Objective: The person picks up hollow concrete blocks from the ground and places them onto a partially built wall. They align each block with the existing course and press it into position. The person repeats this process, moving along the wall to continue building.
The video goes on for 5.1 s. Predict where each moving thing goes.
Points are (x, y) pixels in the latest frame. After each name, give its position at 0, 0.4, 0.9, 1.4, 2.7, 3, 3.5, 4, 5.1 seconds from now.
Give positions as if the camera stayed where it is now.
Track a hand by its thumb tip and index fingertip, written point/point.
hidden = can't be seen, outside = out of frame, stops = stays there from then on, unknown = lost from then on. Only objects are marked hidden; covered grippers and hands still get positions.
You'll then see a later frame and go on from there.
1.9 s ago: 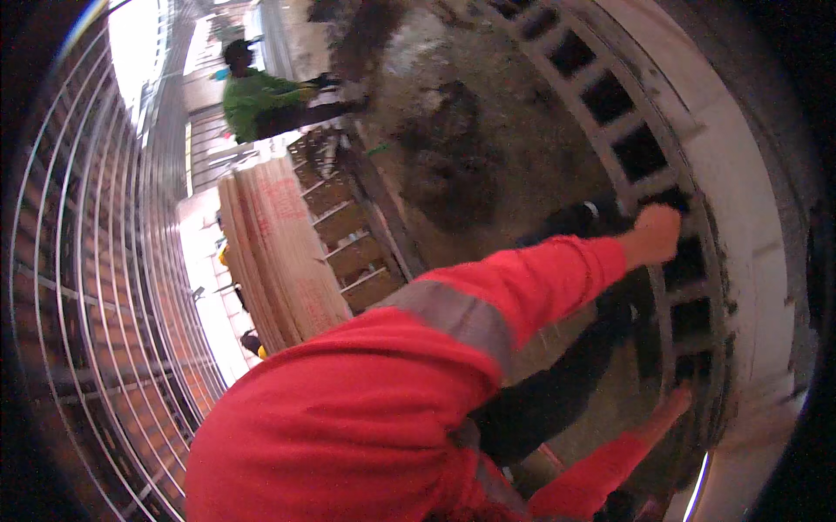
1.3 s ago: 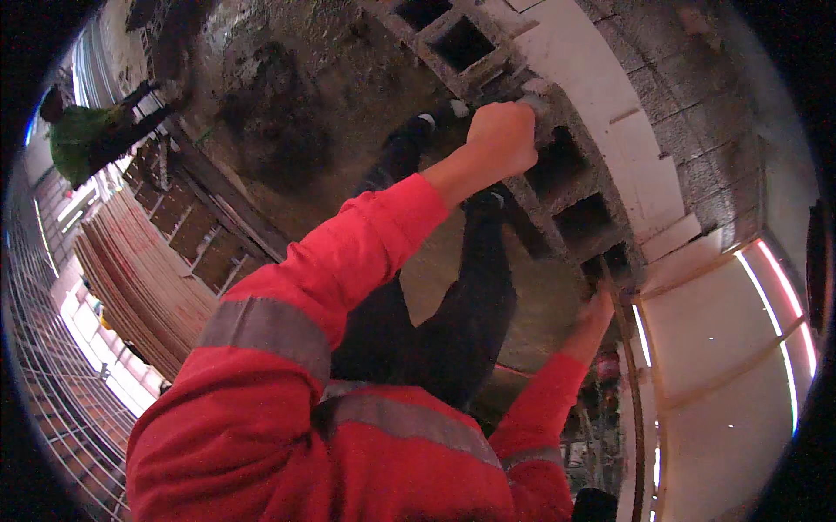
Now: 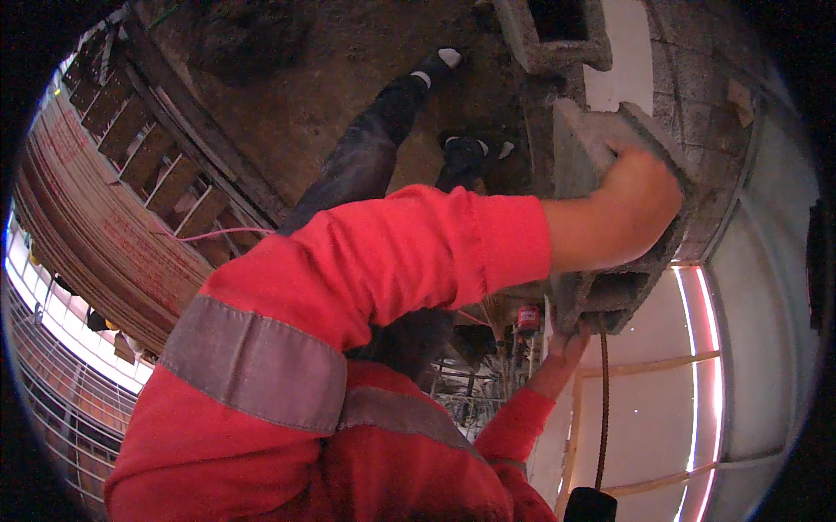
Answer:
hollow concrete block: (617, 228) (618, 226) (611, 237) (603, 229) (612, 229) (613, 216) (611, 198) (606, 189) (605, 185)
left hand: (637, 218)/(642, 201) (641, 213)/(641, 200) (635, 219)/(638, 204) (612, 208)/(614, 199) (627, 194)/(624, 188) (632, 177)/(629, 172) (628, 150)/(623, 143) (614, 138)/(612, 131) (639, 189)/(651, 171)
right hand: (585, 316)/(586, 304) (577, 315)/(582, 299) (560, 329)/(578, 315) (553, 320)/(573, 307) (564, 318)/(573, 304) (566, 305)/(573, 293) (575, 294)/(576, 283) (577, 285)/(573, 275) (575, 294)/(581, 278)

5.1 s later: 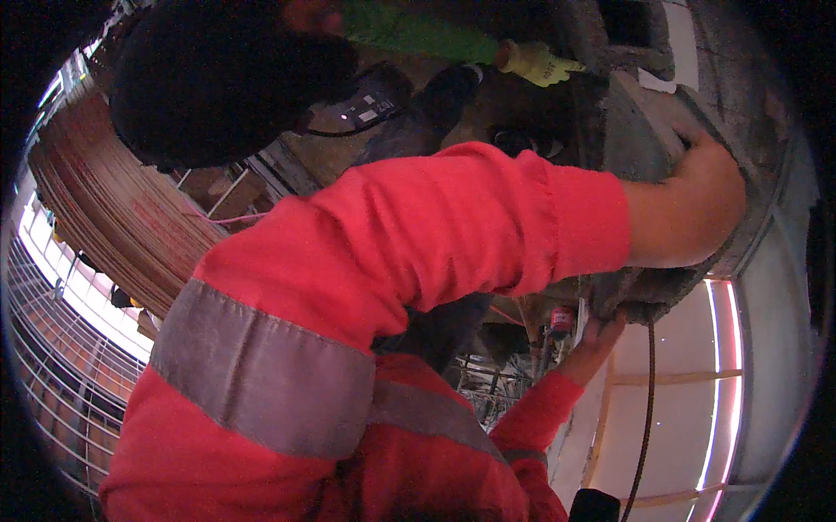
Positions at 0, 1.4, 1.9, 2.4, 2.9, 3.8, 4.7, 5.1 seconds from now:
hollow concrete block: (660, 202) (646, 231) (610, 232) (588, 215) (590, 213) (594, 209) (601, 210) (609, 209)
left hand: (696, 215)/(707, 197) (652, 219)/(657, 203) (550, 206)/(549, 169) (526, 185)/(529, 154) (522, 170)/(526, 138) (539, 158)/(546, 131) (552, 163)/(553, 134) (568, 152)/(574, 124)
right hand: (618, 307)/(625, 291) (619, 327)/(625, 314) (619, 319)/(624, 311) (600, 296)/(604, 290) (608, 291)/(621, 283) (606, 288)/(612, 280) (611, 284)/(628, 279) (599, 288)/(611, 282)

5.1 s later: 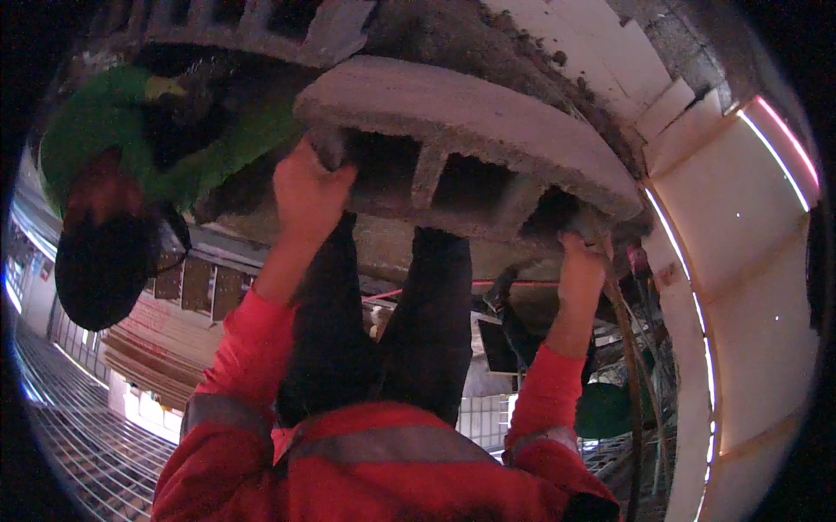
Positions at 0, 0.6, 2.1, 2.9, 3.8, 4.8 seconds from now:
hollow concrete block: (473, 157) (475, 128) (483, 90) (487, 81) (498, 51) (502, 52)
left hand: (347, 167)/(329, 140) (359, 102)/(341, 77) (395, 49)/(372, 34) (408, 38)/(386, 28) (400, 88)/(370, 78) (442, 78)/(433, 65)
right hand: (564, 238)/(582, 217) (550, 209)/(556, 200) (544, 152)/(561, 140) (572, 169)/(582, 156) (535, 73)/(535, 52) (537, 67)/(539, 50)

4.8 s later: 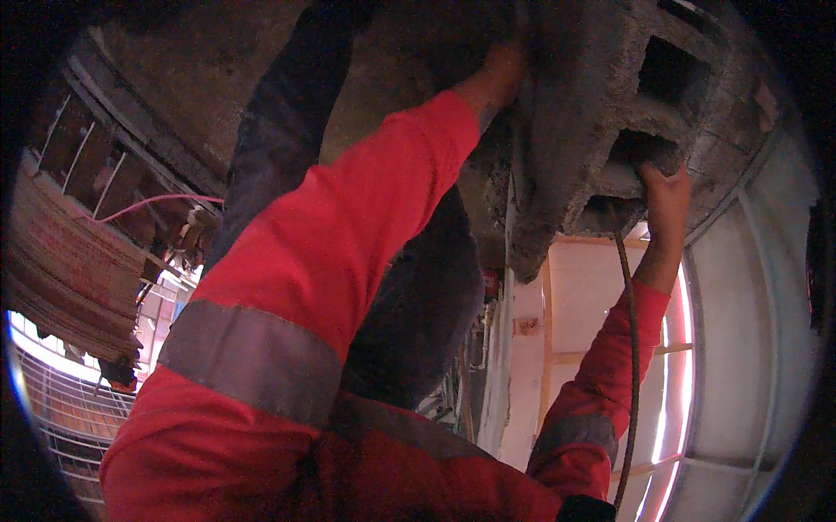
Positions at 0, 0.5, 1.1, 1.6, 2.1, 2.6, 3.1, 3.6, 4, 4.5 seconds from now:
hollow concrete block: (627, 115) (628, 118) (622, 118) (622, 122) (626, 132) (650, 153) (644, 151) (640, 149) (616, 131) (606, 117)
left hand: (531, 54)/(531, 34) (527, 76)/(537, 59) (523, 72)/(524, 45) (598, 140)/(563, 78) (595, 155)/(565, 105) (609, 188)/(576, 118) (607, 185)/(573, 118) (603, 180)/(574, 122) (585, 166)/(562, 117) (579, 156)/(562, 111)
right hand: (645, 162)/(651, 149) (643, 168)/(649, 158) (640, 168)/(649, 153) (632, 166)/(644, 140) (641, 174)/(650, 153) (653, 204)/(663, 183) (650, 201)/(659, 183) (651, 197)/(660, 181) (633, 186)/(648, 156) (632, 173)/(650, 140)

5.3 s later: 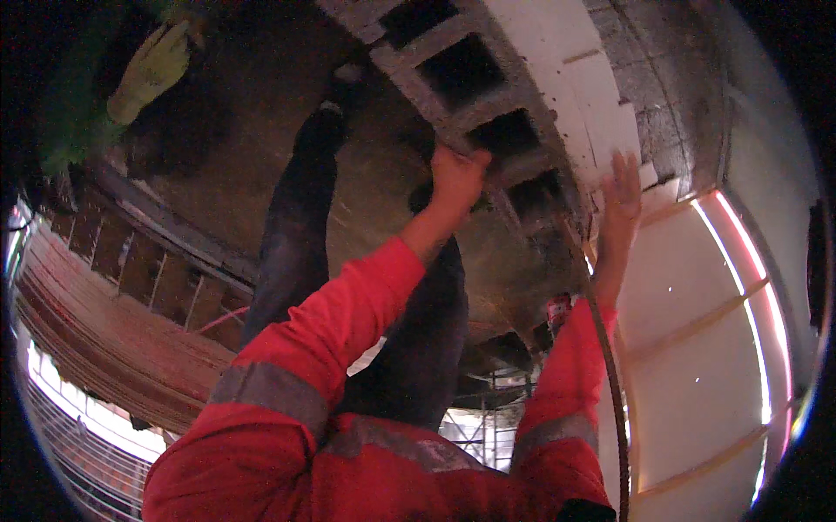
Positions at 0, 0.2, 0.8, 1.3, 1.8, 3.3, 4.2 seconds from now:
left hand: (482, 153)/(473, 157) (485, 154)/(478, 149) (473, 154)/(466, 139) (425, 73)/(421, 71) (427, 94)/(430, 83) (416, 79)/(423, 66) (419, 76)/(424, 75)
right hand: (600, 178)/(626, 153) (554, 255)/(561, 247) (522, 191)/(536, 193) (514, 190)/(536, 184) (516, 190)/(529, 180) (522, 188)/(538, 181) (525, 197)/(536, 192)

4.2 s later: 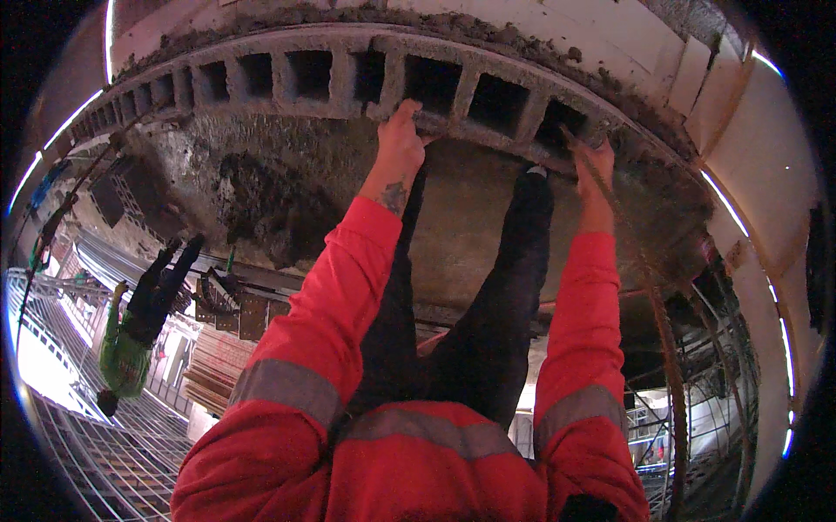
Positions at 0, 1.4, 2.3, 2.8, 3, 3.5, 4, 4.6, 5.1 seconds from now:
left hand: (414, 106)/(419, 102) (415, 98)/(419, 97) (427, 131)/(401, 111) (486, 99)/(456, 91) (479, 88)/(465, 86) (471, 98)/(464, 95) (475, 99)/(464, 94) (475, 94)/(463, 91) (472, 92)/(461, 88)
right hand: (574, 140)/(583, 129) (564, 136)/(584, 130) (567, 132)/(589, 130) (576, 119)/(594, 121) (579, 120)/(582, 122) (581, 134)/(588, 137) stops

